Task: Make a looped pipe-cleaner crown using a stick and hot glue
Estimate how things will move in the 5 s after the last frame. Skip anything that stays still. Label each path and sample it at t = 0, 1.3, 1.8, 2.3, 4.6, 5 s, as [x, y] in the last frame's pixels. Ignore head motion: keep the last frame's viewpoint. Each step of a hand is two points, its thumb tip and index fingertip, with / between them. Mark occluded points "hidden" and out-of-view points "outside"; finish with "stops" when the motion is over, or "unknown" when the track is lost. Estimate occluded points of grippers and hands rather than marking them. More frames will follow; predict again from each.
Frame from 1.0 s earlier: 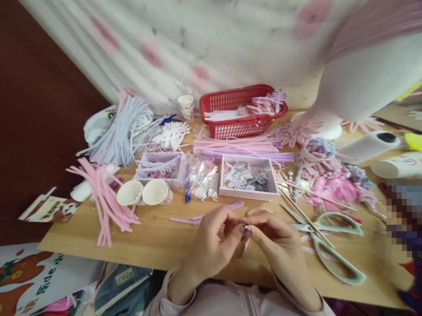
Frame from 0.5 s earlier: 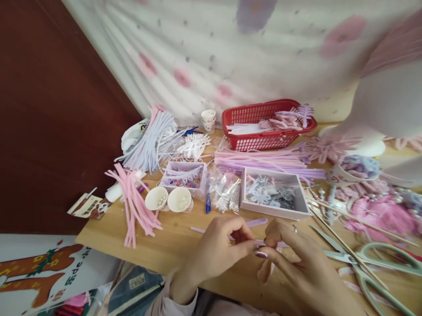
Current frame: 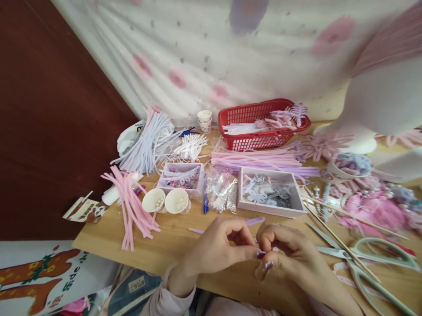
looped blue and pink pipe-cleaner crown piece: [181, 175] [191, 171] [202, 204] [221, 258] hidden hidden
thin pink patterned ribbon: [265, 263] [293, 268] [315, 281] [294, 271] [264, 275] [264, 275]
left hand: [273, 258]/[251, 253] [184, 174]/[187, 177] unknown
right hand: [259, 255]/[269, 259] [339, 239]/[312, 226] [383, 302]/outside [339, 279]/[331, 273] [239, 169]/[239, 165] [233, 159]/[233, 152]

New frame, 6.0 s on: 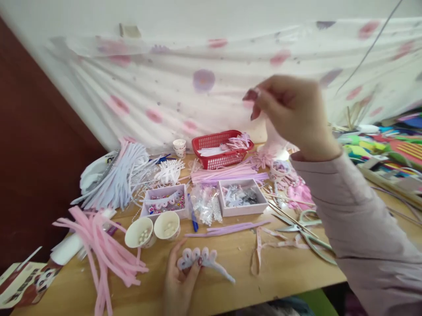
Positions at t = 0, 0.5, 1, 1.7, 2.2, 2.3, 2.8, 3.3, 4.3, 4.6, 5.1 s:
looped blue and pink pipe-cleaner crown piece: [200, 260] [222, 247] [242, 244] [228, 234] [224, 233] [228, 232] [228, 223] [234, 212] [247, 211] [246, 212] [242, 215]
single pink pipe cleaner: [252, 102] [235, 234] [265, 258] [254, 243] [250, 243] [252, 243] [252, 237] [256, 238] [265, 242] [264, 242] [260, 246]
left hand: [199, 255]/[186, 242] [221, 243]/[208, 230] [245, 250]/[232, 229] [231, 234]/[215, 225] [230, 229]/[217, 222] [232, 227]/[218, 221] [231, 218]/[215, 214] [235, 209]/[223, 204] [243, 216]/[234, 216] [244, 215]/[232, 214] [243, 216]/[229, 222]
right hand: [247, 99]/[243, 110] [254, 253]/[247, 254] [267, 252]/[260, 256] [269, 250]/[263, 250] [259, 247]/[264, 258] [260, 248]/[266, 260] [257, 242]/[263, 253] [254, 237]/[256, 238] [260, 233]/[256, 247] [259, 235]/[256, 249] [255, 237]/[251, 254]

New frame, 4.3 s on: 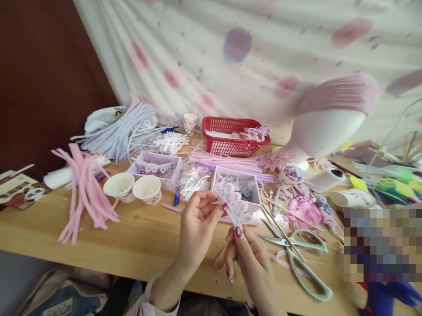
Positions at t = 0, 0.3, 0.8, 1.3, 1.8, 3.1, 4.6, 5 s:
looped blue and pink pipe-cleaner crown piece: [232, 201] [230, 202] [225, 204] [221, 205] [219, 207] [224, 214] [213, 204] [225, 198]
single pink pipe cleaner: [239, 239] [238, 239] [232, 241] [230, 242] [227, 239] [237, 270] [234, 228] [246, 237]
left hand: [226, 204]/[216, 200] [227, 203]/[215, 198] [225, 204]/[209, 205] [216, 205]/[209, 205] [219, 205]/[214, 200] [229, 219]/[231, 210] [215, 202]/[209, 200] [233, 200]/[220, 197]
right hand: [238, 228]/[228, 241] [235, 229]/[227, 242] [230, 229]/[220, 245] [227, 230]/[217, 247] [227, 230]/[214, 244] [236, 229]/[231, 216] [234, 229]/[233, 234] [240, 224]/[232, 229]

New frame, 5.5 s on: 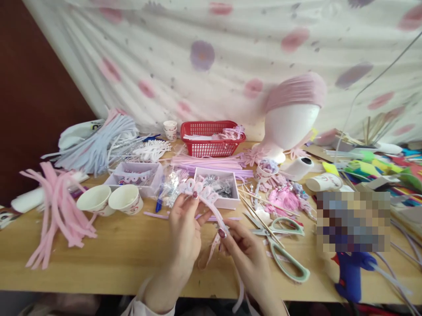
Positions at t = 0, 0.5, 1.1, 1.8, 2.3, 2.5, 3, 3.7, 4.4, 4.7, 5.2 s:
looped blue and pink pipe-cleaner crown piece: [201, 191] [196, 195] [194, 197] [184, 202] [185, 204] [186, 204] [197, 204] [200, 203] [198, 200] stops
single pink pipe cleaner: [221, 225] [220, 226] [216, 223] [211, 231] [213, 229] [214, 229] [221, 235] [226, 237] [228, 229] [228, 228] [214, 233]
left hand: [204, 193]/[195, 195] [201, 197]/[193, 199] [203, 203]/[192, 198] [193, 207]/[182, 203] [190, 209]/[181, 207] [189, 208]/[180, 203] [192, 210]/[183, 205] [192, 207]/[185, 209] [195, 200]/[184, 189] [193, 202]/[180, 190] [205, 206]/[202, 201]
right hand: [221, 229]/[215, 223] [222, 230]/[215, 232] [218, 227]/[217, 238] [215, 238]/[211, 236] [216, 235]/[213, 240] [217, 235]/[214, 240] [224, 243]/[220, 248] [228, 243]/[223, 250] [231, 237]/[227, 234] [231, 236]/[227, 237] [214, 241]/[211, 248]

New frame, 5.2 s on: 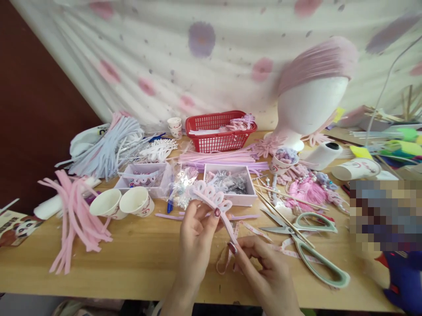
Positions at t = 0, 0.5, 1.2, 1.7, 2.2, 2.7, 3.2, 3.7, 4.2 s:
looped blue and pink pipe-cleaner crown piece: [211, 198] [237, 217] [258, 249] [256, 250] [252, 253] [249, 252] [248, 248] stops
single pink pipe cleaner: [231, 235] [201, 274] [234, 248] [236, 241] [235, 245] [233, 245] [234, 242] [172, 232] [173, 229]
left hand: [220, 206]/[215, 200] [232, 223]/[235, 215] [239, 246]/[254, 249] [232, 241]/[244, 239] [230, 244]/[244, 248] [225, 247]/[244, 246] [227, 247]/[240, 241] [238, 243]/[253, 239] [233, 240]/[243, 236]
right hand: [233, 245]/[229, 251] [251, 237]/[242, 231] [263, 229]/[263, 228] [263, 235]/[265, 224] [263, 228]/[257, 228] [261, 225]/[252, 224] [258, 226]/[252, 227] [252, 236]/[247, 228] [258, 224]/[253, 229]

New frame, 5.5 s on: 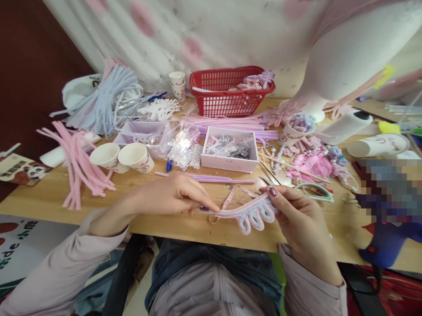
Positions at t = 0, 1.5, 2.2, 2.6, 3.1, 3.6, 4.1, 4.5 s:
looped blue and pink pipe-cleaner crown piece: [254, 213] [250, 204] [252, 205] [254, 203] [248, 196] [225, 191] [231, 216] [227, 206]
single pink pipe cleaner: [226, 212] [224, 195] [225, 199] [230, 195] [180, 182] stops
left hand: [196, 201]/[220, 215] [209, 195]/[215, 200] [212, 202]/[213, 203] [214, 198]/[214, 200] [198, 188]/[198, 189] [234, 189]/[231, 193] [239, 197]/[237, 209] [234, 196]/[227, 196]
right hand: [270, 192]/[264, 190] [269, 184]/[266, 185] [268, 186]/[266, 184] [271, 183]/[264, 184] [269, 182]/[266, 184] [241, 195]/[244, 203] [251, 186]/[248, 197] [288, 205]/[292, 231]

